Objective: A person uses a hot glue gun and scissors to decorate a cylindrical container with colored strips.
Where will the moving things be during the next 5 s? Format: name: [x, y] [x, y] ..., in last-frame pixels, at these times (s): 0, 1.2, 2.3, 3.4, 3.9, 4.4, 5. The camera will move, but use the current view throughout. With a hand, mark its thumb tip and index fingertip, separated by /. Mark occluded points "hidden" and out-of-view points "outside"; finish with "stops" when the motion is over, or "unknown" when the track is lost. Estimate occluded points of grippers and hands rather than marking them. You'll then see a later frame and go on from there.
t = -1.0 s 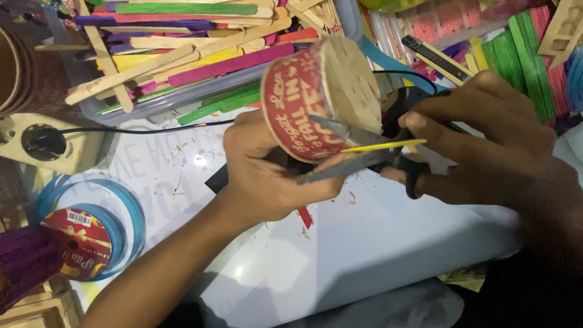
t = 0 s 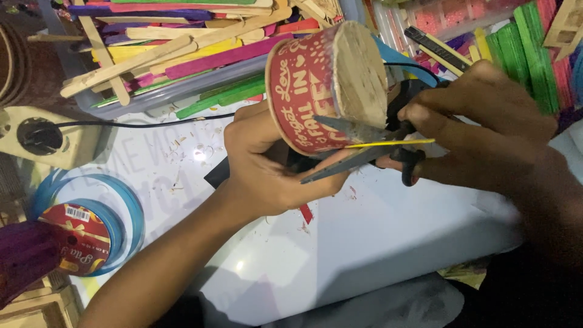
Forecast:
red printed paper cup: [326, 88] [326, 98] [273, 39] [320, 35] [321, 54] [330, 63] [317, 68]
black-handled scissors: [383, 146] [395, 151] [351, 217] [416, 104] [400, 116] [405, 125] [401, 120]
yellow craft stick: [390, 143] [407, 151] hidden hidden hidden hidden hidden
left hand: [353, 150]/[328, 152] [366, 157]/[340, 157] [258, 46]/[269, 65] [324, 92]/[288, 68] [339, 124]/[293, 84] [344, 131]/[293, 100] [341, 128]/[304, 86]
right hand: [384, 166]/[412, 118] [411, 152]/[415, 122] [397, 236]/[354, 204] [393, 141]/[441, 95] [375, 140]/[408, 119] [375, 154]/[415, 126] [373, 150]/[408, 123]

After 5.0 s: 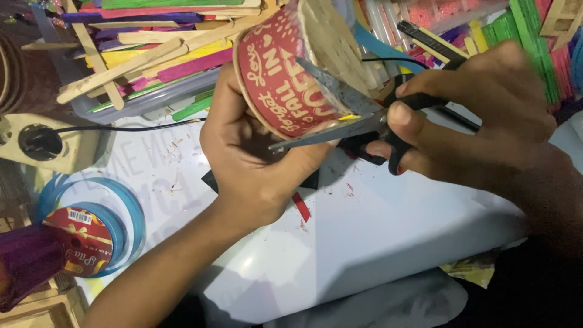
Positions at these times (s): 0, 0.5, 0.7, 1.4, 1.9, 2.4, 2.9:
red printed paper cup: [301, 68] [303, 67] [300, 67] [294, 67] [298, 69] [212, 22] [257, 29]
black-handled scissors: [380, 118] [379, 122] [376, 122] [382, 128] [378, 117] [341, 206] [307, 204]
left hand: [326, 128]/[289, 86] [328, 128]/[285, 110] [327, 128]/[280, 119] [321, 128]/[274, 113] [330, 126]/[282, 98] [206, 35]/[200, 27] [267, 48]/[246, 19]
right hand: [368, 148]/[398, 120] [371, 153]/[395, 125] [374, 160]/[395, 127] [373, 165]/[405, 126] [372, 149]/[398, 118] [393, 208]/[379, 202] [436, 133]/[413, 114]

